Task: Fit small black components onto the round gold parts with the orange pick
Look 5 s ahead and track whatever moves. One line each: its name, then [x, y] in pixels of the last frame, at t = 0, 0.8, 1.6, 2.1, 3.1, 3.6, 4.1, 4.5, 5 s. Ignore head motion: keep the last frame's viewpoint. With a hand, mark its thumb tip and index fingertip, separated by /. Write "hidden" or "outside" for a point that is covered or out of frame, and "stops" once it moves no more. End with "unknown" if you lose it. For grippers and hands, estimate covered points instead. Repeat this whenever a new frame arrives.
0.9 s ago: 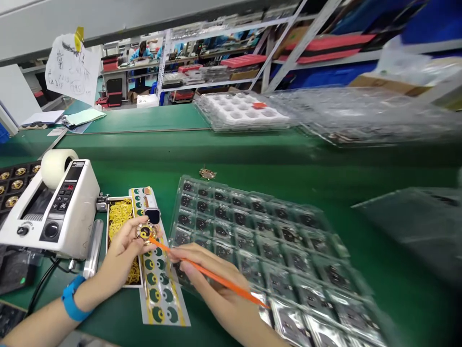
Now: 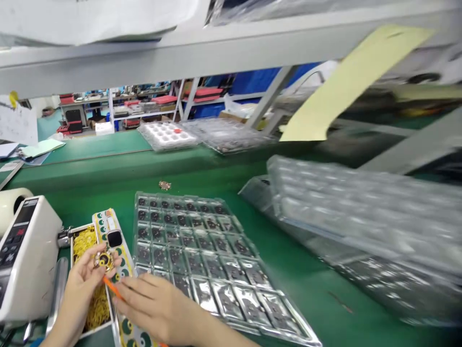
orange pick: [126, 303] [124, 276] [148, 301] [137, 309] [164, 299] [144, 279] [144, 279] [147, 282] [165, 262]
round gold part: [104, 260] hidden [113, 265] [112, 267] [110, 274] [125, 278] [126, 276] [127, 281] [126, 283]
yellow ring-shaped film: [104, 260] hidden [113, 265] [111, 267] [110, 274] [125, 277] [125, 277] [126, 282] [134, 274]
right hand: [127, 309]/[115, 300] [143, 304]/[125, 290] [135, 283]/[122, 275] [137, 295]/[118, 288] [148, 279]/[138, 287] [135, 269]/[130, 275] [138, 277]/[136, 287] [136, 284]/[138, 296] [142, 266]/[150, 275]

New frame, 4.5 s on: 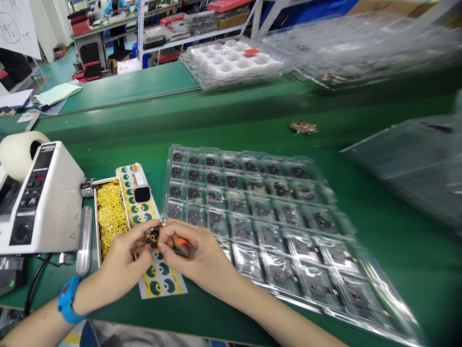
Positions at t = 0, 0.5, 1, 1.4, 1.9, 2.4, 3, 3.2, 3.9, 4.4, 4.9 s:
orange pick: [180, 242] [211, 225] [222, 246] [142, 272] [146, 266] [145, 268] [228, 215] [322, 163] [260, 177] [265, 175] [168, 238]
round gold part: [154, 236] [153, 238] [120, 206] [111, 203] [122, 208] [123, 209] [117, 209] [115, 207] [115, 205] [122, 209] [130, 219]
yellow ring-shaped film: [153, 237] [164, 232] [168, 239] hidden hidden hidden hidden hidden hidden hidden hidden
left hand: [150, 251]/[161, 223] [152, 251]/[160, 222] [125, 215]/[121, 194] [111, 208]/[108, 187] [121, 217]/[123, 194] [122, 219]/[127, 196] [118, 212]/[116, 195] [117, 208]/[114, 192] [107, 202]/[108, 193] [118, 209]/[118, 192] [131, 221]/[130, 201]
right hand: [166, 242]/[168, 253] [177, 226]/[186, 236] [177, 232]/[182, 248] [139, 254]/[131, 259] [145, 259]/[141, 269] [138, 261]/[135, 268] [213, 202]/[201, 201] [283, 165]/[262, 171] [267, 181]/[267, 172] [262, 177]/[265, 168] [169, 210]/[154, 209]

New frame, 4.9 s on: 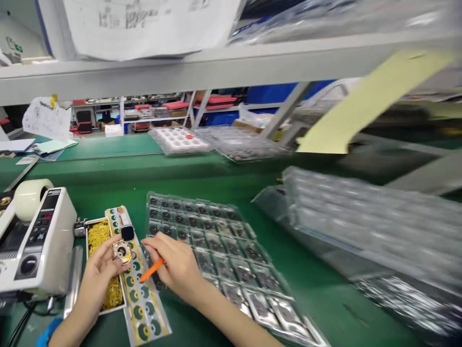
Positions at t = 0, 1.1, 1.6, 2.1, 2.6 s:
orange pick: [152, 269] [162, 254] [160, 255] [157, 264] [150, 271]
round gold part: [123, 253] [138, 259] stops
small black component: [143, 244] [139, 261] stops
left hand: [124, 254]/[123, 237] [137, 271]/[141, 244] [138, 276]/[142, 249] [145, 269]/[140, 254] [143, 264]/[138, 257]
right hand: [151, 244]/[141, 244] [145, 254]/[148, 270] [145, 254]/[145, 267] [144, 258]/[142, 267] [142, 258]/[144, 269]

